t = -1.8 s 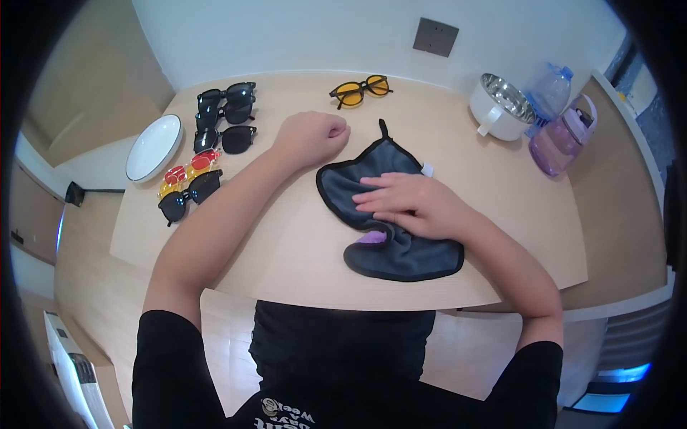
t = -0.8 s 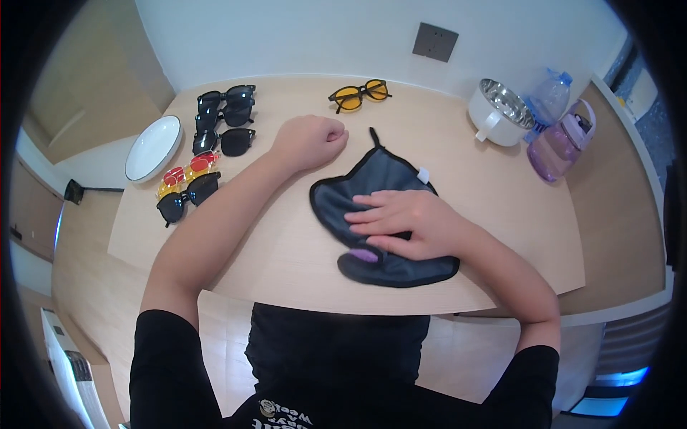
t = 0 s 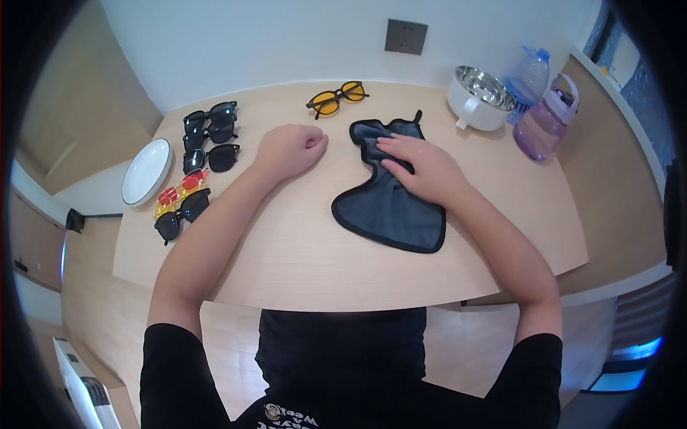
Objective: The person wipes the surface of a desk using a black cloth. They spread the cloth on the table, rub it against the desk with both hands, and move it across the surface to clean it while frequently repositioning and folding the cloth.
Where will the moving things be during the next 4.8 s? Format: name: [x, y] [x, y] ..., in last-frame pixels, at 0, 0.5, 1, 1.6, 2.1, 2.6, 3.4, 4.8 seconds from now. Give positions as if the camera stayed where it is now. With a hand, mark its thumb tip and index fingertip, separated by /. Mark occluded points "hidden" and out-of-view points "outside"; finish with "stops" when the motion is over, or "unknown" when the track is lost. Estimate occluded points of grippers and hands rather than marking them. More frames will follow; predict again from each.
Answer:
black cleaning cloth: [394, 189] [382, 197] [394, 184] [378, 165] [360, 156] [368, 180] [362, 185] [359, 184]
left hand: [323, 140]/[305, 152] [326, 140]/[307, 151] [352, 156]/[336, 155] [335, 165]/[330, 158] [351, 219]/[349, 196] [330, 236]/[325, 230] [371, 190]/[370, 145] [365, 184]/[371, 148]
right hand: [387, 162]/[380, 147] [375, 195]/[356, 177] [403, 149]/[399, 131] [423, 143]/[424, 139] [420, 173]/[419, 156] [423, 204]/[418, 198] [384, 176]/[383, 137] [389, 171]/[392, 132]

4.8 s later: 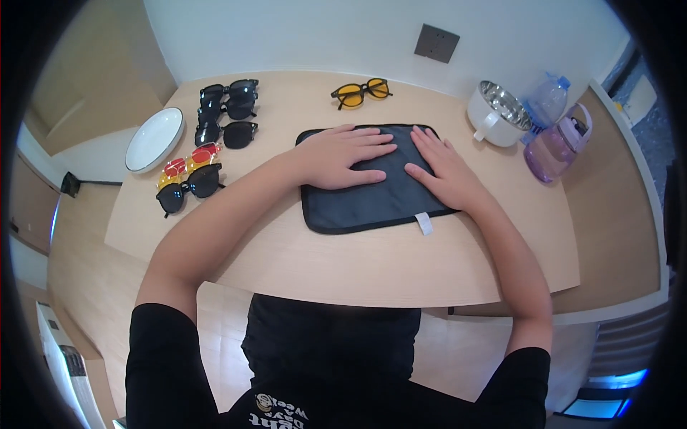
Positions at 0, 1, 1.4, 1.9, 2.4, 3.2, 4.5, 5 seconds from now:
black cleaning cloth: [375, 180] [376, 177] [375, 181] [369, 164] [361, 150] [399, 204] [392, 225] [352, 149]
left hand: [382, 181]/[391, 147] [381, 179]/[388, 144] [388, 216]/[403, 171] [381, 166]/[394, 143] [368, 165]/[385, 148] [395, 216]/[418, 191] [386, 261]/[413, 245] [353, 152]/[368, 137]
right hand: [406, 171]/[412, 134] [406, 169]/[410, 136] [402, 184]/[402, 146] [410, 167]/[412, 139] [425, 139]/[425, 120] [436, 148]/[438, 130] [429, 139]/[426, 133] [429, 146]/[427, 131]

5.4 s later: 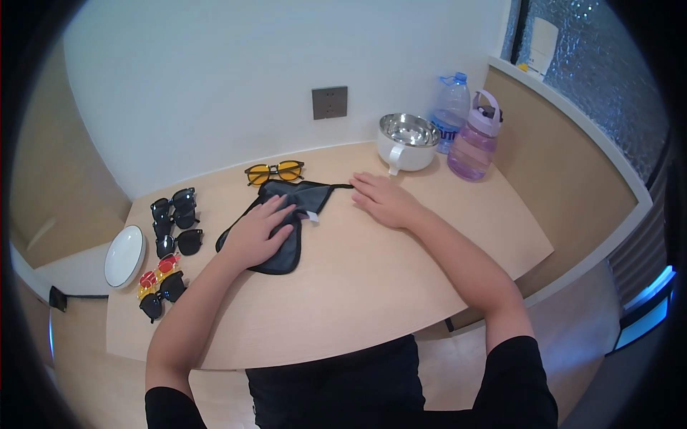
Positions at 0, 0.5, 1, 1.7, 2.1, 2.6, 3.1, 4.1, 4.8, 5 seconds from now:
black cleaning cloth: [275, 223] [345, 281] [307, 227] [348, 301] [309, 237] [319, 254] [296, 238] [286, 226] [301, 237] [282, 217]
left hand: [288, 226]/[289, 204] [352, 330]/[364, 310] [307, 238]/[317, 215] [354, 332]/[370, 320] [307, 239]/[319, 224] [335, 281]/[334, 271] [301, 226]/[293, 220] [291, 221]/[280, 217] [305, 235]/[295, 225] [280, 216]/[268, 208]

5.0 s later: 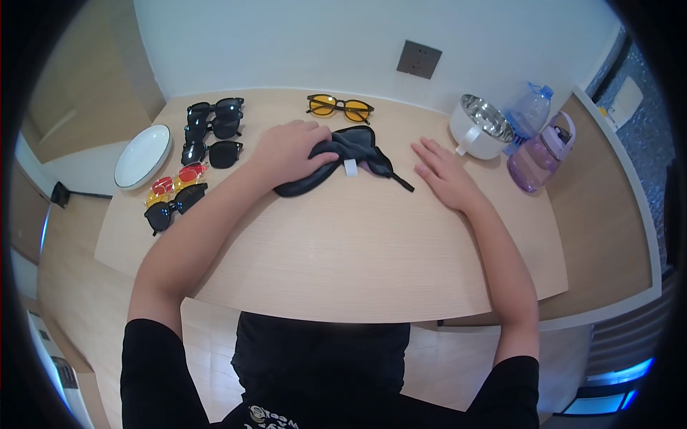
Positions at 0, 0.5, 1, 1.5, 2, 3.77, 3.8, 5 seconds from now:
black cleaning cloth: [334, 157] [361, 206] [348, 175] [347, 180] [353, 193] [375, 227] [379, 233] [343, 183]
left hand: [333, 155]/[321, 143] [368, 245]/[377, 221] [349, 185]/[338, 177] [353, 193]/[342, 182] [369, 222]/[353, 209] [381, 256]/[368, 244] [385, 273]/[373, 259] [351, 197]/[336, 186]

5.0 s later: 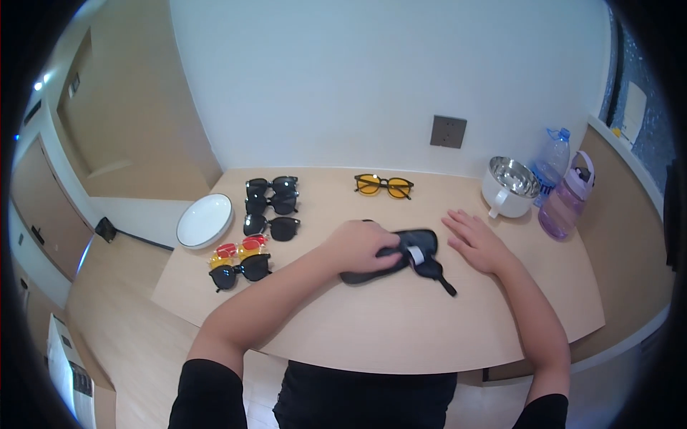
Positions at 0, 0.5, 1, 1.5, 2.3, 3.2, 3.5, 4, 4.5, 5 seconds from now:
black cleaning cloth: [390, 253] [407, 274] [380, 246] [415, 282] [404, 261] [395, 246] [416, 294] [377, 240] [409, 290] [390, 249]
left hand: [397, 265]/[384, 255] [419, 304]/[407, 295] [385, 249]/[370, 243] [422, 314]/[411, 304] [411, 290]/[399, 282] [400, 271]/[388, 264] [418, 320]/[407, 307] [383, 242]/[368, 237] [413, 308]/[405, 294] [399, 268]/[388, 260]

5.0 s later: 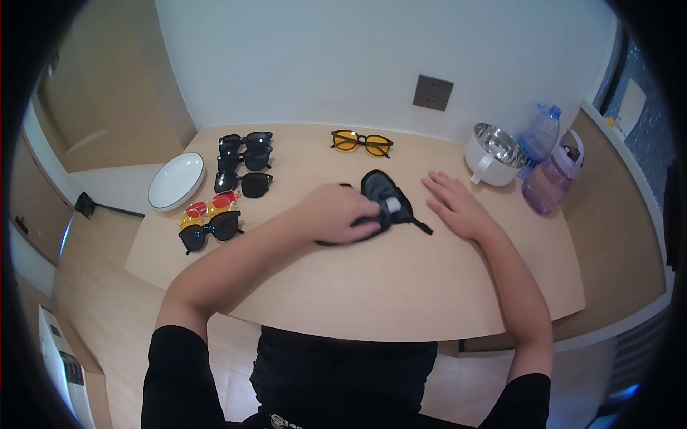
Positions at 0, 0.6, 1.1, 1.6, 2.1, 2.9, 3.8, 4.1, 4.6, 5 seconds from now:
black cleaning cloth: [366, 209] [366, 217] [399, 267] [361, 207] [383, 234] [393, 258] [391, 257] [363, 206] [389, 249] [368, 215]
left hand: [375, 229]/[363, 220] [375, 218]/[363, 208] [399, 301]/[389, 283] [371, 217]/[361, 207] [391, 244]/[380, 232] [396, 283]/[387, 269] [395, 283]/[386, 270] [369, 205]/[358, 198] [398, 278]/[386, 267] [374, 216]/[365, 207]

